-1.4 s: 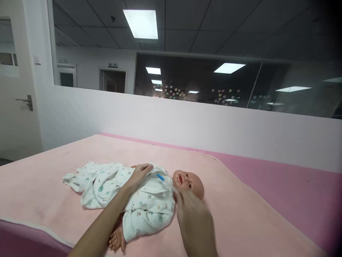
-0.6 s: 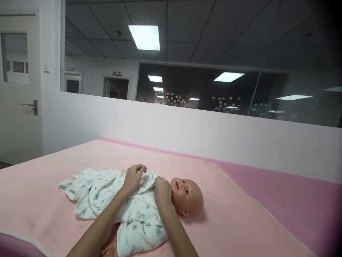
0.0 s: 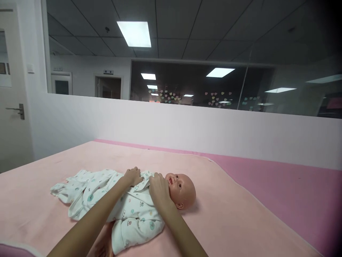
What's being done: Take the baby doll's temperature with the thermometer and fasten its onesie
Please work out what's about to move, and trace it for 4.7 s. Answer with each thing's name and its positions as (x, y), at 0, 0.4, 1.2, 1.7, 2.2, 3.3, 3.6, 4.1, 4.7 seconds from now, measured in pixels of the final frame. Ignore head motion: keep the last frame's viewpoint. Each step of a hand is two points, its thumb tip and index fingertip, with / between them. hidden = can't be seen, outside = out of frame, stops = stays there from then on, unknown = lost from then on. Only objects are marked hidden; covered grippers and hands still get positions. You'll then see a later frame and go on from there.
right hand: (155, 183)/(151, 185) (168, 176)/(169, 176) (185, 171)/(182, 168) (185, 171)/(181, 167) (183, 172)/(179, 168) (184, 172)/(183, 166) (183, 172)/(178, 178) (183, 172)/(181, 167) (183, 172)/(180, 169)

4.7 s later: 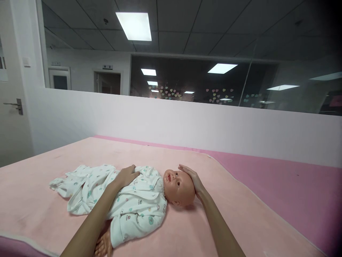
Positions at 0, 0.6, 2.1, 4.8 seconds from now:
left hand: (140, 171)/(136, 173) (139, 171)/(136, 173) (139, 171)/(136, 172) (141, 169)/(142, 164)
right hand: (183, 168)/(179, 165) (183, 168)/(179, 166) (183, 169)/(178, 167) (179, 148)/(184, 120)

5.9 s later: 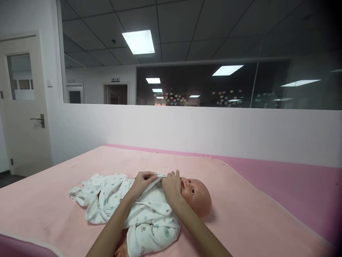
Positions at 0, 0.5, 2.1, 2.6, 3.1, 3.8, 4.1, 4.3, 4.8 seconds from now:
clear thermometer with blue cap: hidden (169, 167) (156, 175) (180, 204) (214, 243) stops
left hand: (158, 176)/(159, 177) (160, 185)/(161, 182) (142, 174)/(145, 172) (163, 216)/(172, 194) (165, 193)/(167, 184) stops
right hand: (167, 182)/(164, 185) (185, 162)/(185, 172) (176, 179)/(172, 181) unknown

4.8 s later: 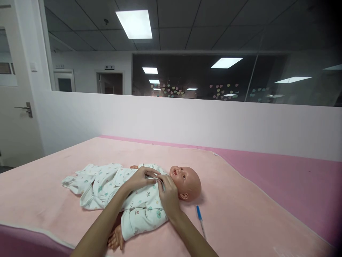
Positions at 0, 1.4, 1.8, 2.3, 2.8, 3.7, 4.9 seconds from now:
left hand: (157, 182)/(162, 173) (157, 180)/(161, 174) (158, 180)/(160, 173) (157, 180)/(159, 171) (157, 179)/(160, 176) (145, 186)/(147, 180) (143, 184)/(146, 181)
right hand: (160, 180)/(156, 179) (162, 180)/(159, 180) (162, 180)/(160, 181) (162, 180)/(161, 182) (163, 181)/(156, 178) (148, 181)/(146, 179) (149, 178)/(148, 181)

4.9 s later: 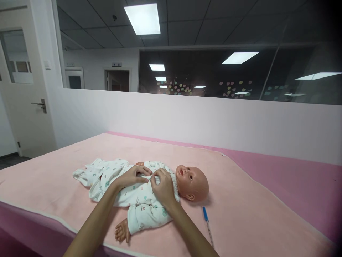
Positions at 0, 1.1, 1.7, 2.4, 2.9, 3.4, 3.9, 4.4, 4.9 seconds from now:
left hand: (149, 181)/(151, 178) (150, 179)/(152, 175) (150, 179)/(152, 179) (150, 177)/(152, 178) (135, 173)/(137, 175) (137, 183)/(138, 177) stops

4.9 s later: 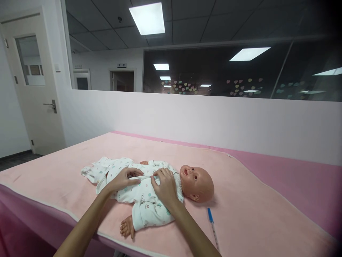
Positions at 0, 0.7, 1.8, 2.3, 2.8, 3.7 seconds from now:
clear thermometer with blue cap: (213, 228) (213, 228) (213, 228) (213, 228) (197, 198) (165, 163)
left hand: (141, 181)/(144, 175) (140, 180)/(142, 176) (141, 180)/(141, 179) (149, 171)/(153, 174) (171, 172)/(178, 168) (151, 161)/(156, 155)

